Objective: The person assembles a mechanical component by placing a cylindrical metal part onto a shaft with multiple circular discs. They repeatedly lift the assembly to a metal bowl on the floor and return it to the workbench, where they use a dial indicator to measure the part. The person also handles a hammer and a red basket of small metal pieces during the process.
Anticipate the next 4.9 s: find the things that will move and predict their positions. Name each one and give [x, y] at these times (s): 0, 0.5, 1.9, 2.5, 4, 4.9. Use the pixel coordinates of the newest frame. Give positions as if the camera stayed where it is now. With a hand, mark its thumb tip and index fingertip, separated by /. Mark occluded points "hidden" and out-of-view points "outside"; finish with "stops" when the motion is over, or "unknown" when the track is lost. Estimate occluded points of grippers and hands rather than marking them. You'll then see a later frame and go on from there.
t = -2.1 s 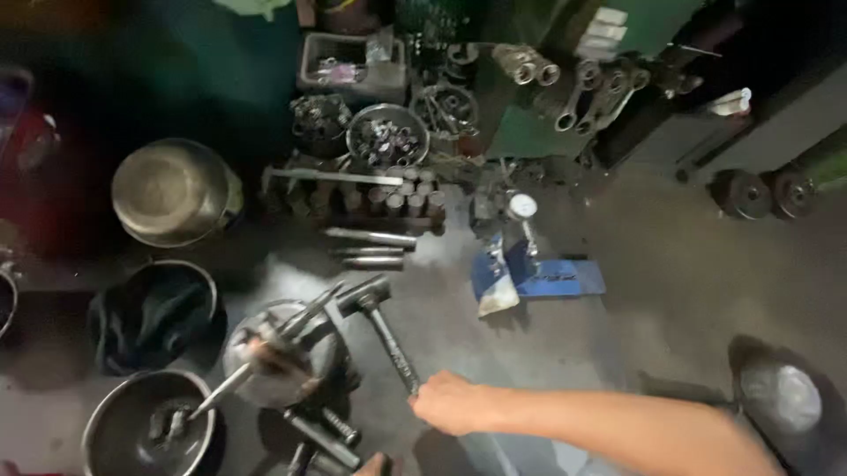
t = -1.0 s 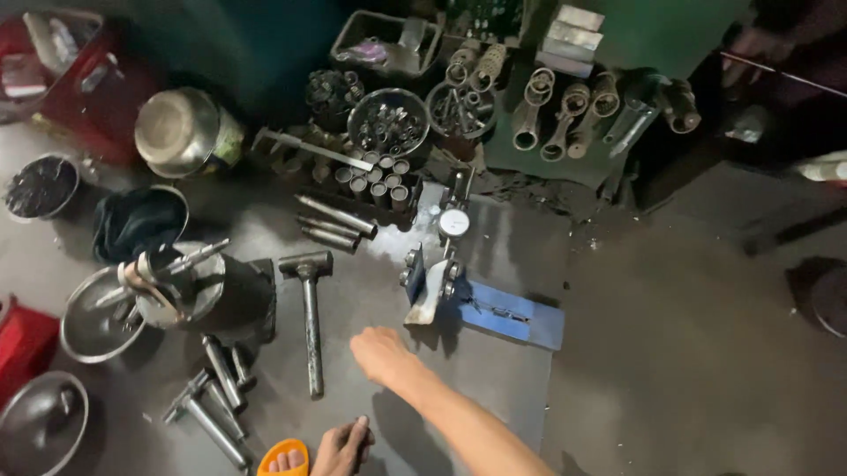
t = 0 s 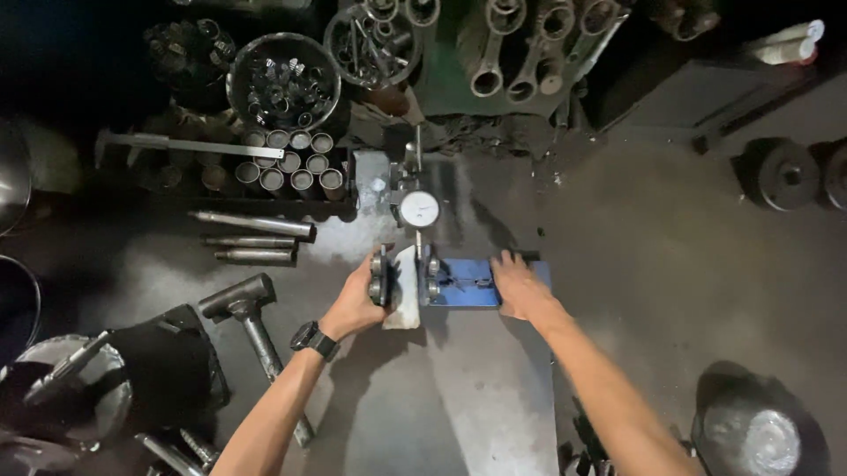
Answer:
blue truing stand with rollers: [463, 282] [491, 331] [505, 349] stops
white curved plastic sheet: [405, 291] [435, 338] [428, 406] [357, 348] [357, 333] [357, 333]
steel crankshaft with copper connecting rod: [26, 397] [26, 397] [26, 397] [26, 397] [462, 368] [456, 351]
left hand: [397, 304]/[392, 244] [422, 355]/[416, 294] [433, 450]/[410, 420] [317, 424]/[292, 376] [459, 392]/[463, 377] [457, 439]/[470, 417]
right hand: [507, 311]/[497, 259] [541, 359]/[529, 305] outside [374, 475]/[377, 440] [537, 373]/[529, 353] [533, 342]/[519, 340]

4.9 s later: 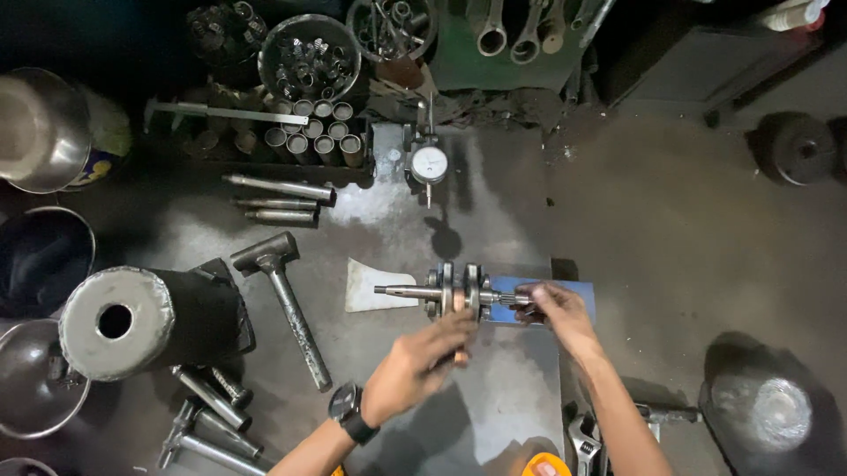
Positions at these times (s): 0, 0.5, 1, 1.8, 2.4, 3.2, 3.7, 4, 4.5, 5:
steel crankshaft with copper connecting rod: [459, 294] [459, 290] [460, 291] [463, 307] [398, 334] [461, 299] [464, 295] stops
left hand: [455, 359]/[467, 337] [409, 325]/[413, 313] [411, 290]/[416, 282] [439, 303]/[414, 314] [349, 305]/[423, 291] [404, 296]/[416, 297] [407, 296]/[417, 295] [411, 293]/[419, 279] stops
right hand: [534, 291]/[522, 292] [533, 302]/[522, 303] [482, 375]/[479, 369] [541, 312]/[535, 303] [470, 383]/[469, 347] [471, 306]/[475, 296] [470, 313]/[473, 300] [535, 298]/[531, 292] [488, 287]/[479, 291] [532, 299]/[552, 306]

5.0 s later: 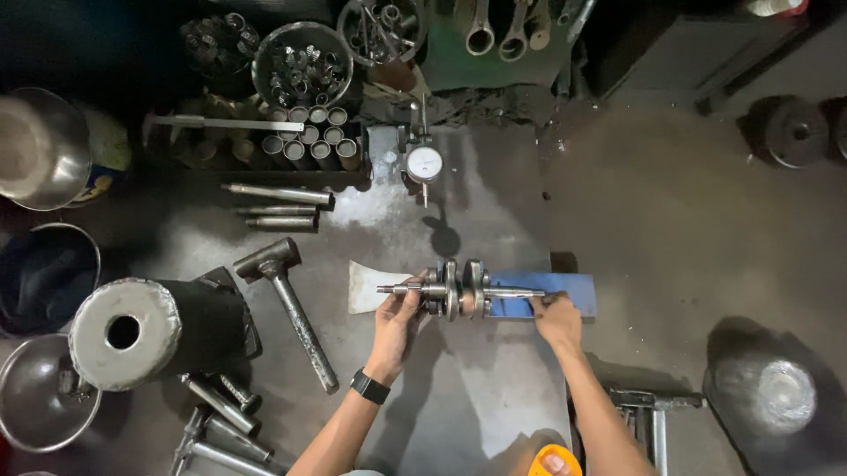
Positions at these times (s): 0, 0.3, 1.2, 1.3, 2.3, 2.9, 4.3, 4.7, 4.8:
right hand: [534, 296]/[554, 302] [532, 295]/[545, 299] [470, 315]/[465, 285] [470, 316]/[470, 279] [542, 286]/[547, 280] [472, 322]/[472, 278] [478, 319]/[476, 277] stops

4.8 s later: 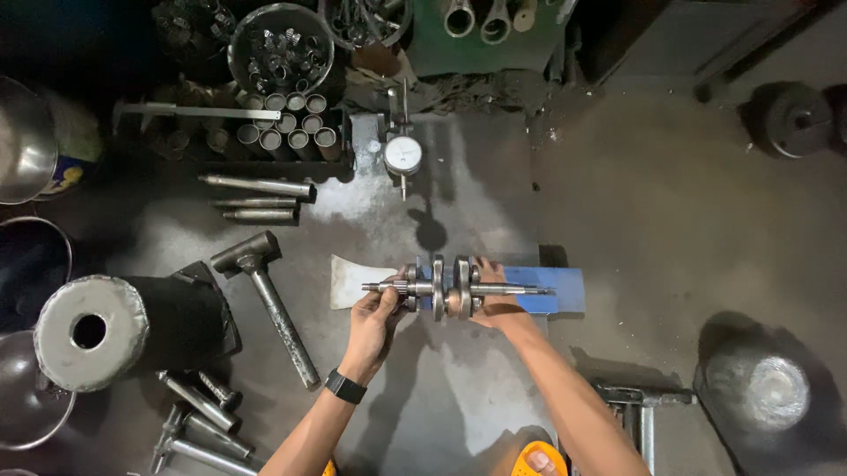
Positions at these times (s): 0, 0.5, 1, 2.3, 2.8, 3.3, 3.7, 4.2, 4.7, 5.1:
steel crankshaft with copper connecting rod: [451, 288] [452, 288] [453, 289] [462, 291] [479, 271] [491, 258] [467, 292] [459, 285] stops
left hand: [391, 288]/[403, 276] [391, 288]/[403, 275] [392, 289]/[404, 276] [407, 298]/[409, 282] [361, 312]/[363, 309] [381, 296]/[388, 290] [425, 319]/[420, 291] [422, 309]/[416, 287] [417, 307]/[405, 285] [399, 291]/[403, 282]
right hand: [460, 310]/[460, 266] [456, 313]/[460, 272] [541, 262]/[522, 287] [525, 300]/[525, 283] unknown

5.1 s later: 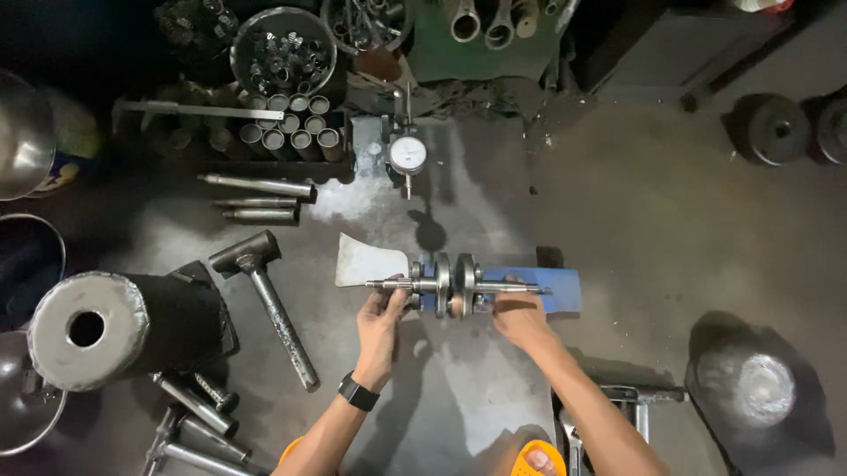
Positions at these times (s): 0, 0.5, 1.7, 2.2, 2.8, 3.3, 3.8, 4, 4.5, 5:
steel crankshaft with copper connecting rod: [455, 286] [453, 288] [455, 288] [454, 288] [446, 345] [454, 356] [460, 305] [453, 296] [441, 293] [453, 290]
left hand: [401, 291]/[404, 282] [398, 291]/[406, 282] [394, 290]/[405, 282] [395, 293]/[405, 285] [363, 274]/[397, 277] [452, 252]/[491, 261] [405, 315]/[409, 291] [400, 302]/[411, 294] [391, 296]/[402, 295] [418, 310]/[416, 293]
right hand: [495, 306]/[502, 293] [509, 304]/[506, 290] [542, 304]/[536, 281] [547, 256]/[539, 271] [552, 361]/[542, 355] [484, 405]/[469, 368] [471, 301]/[467, 284] [461, 293]/[458, 277] [440, 285]/[439, 269] [516, 266]/[520, 256]

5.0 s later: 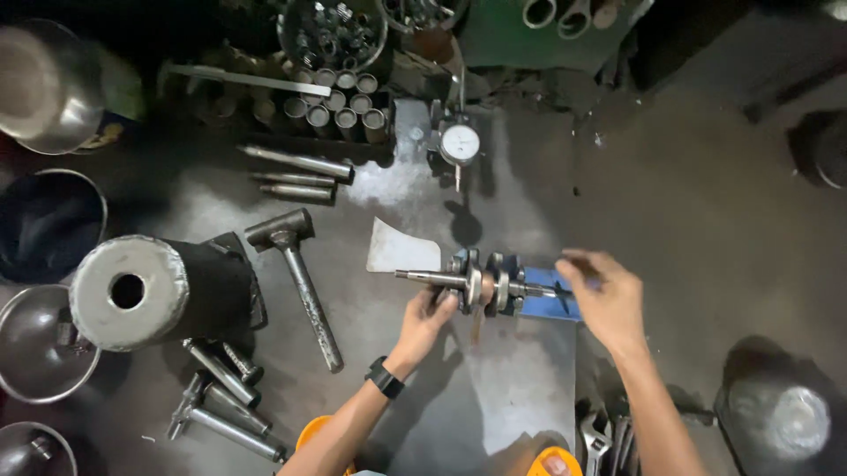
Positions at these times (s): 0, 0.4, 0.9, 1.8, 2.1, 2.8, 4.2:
dial indicator on magnetic stand: [459, 143] [459, 143] [459, 143] [459, 143] [459, 143] [459, 143] [455, 162]
left hand: [452, 300]/[449, 282] [457, 299]/[459, 292] [408, 268]/[416, 262] [455, 305]/[446, 279] [454, 305]/[447, 277] [426, 305]/[433, 299] [437, 173]/[438, 129]
right hand: [563, 265]/[567, 256] [538, 280]/[534, 295] [540, 287]/[538, 278] [544, 274]/[538, 291] [538, 288]/[534, 287] [586, 261]/[590, 263] [501, 319]/[501, 298]

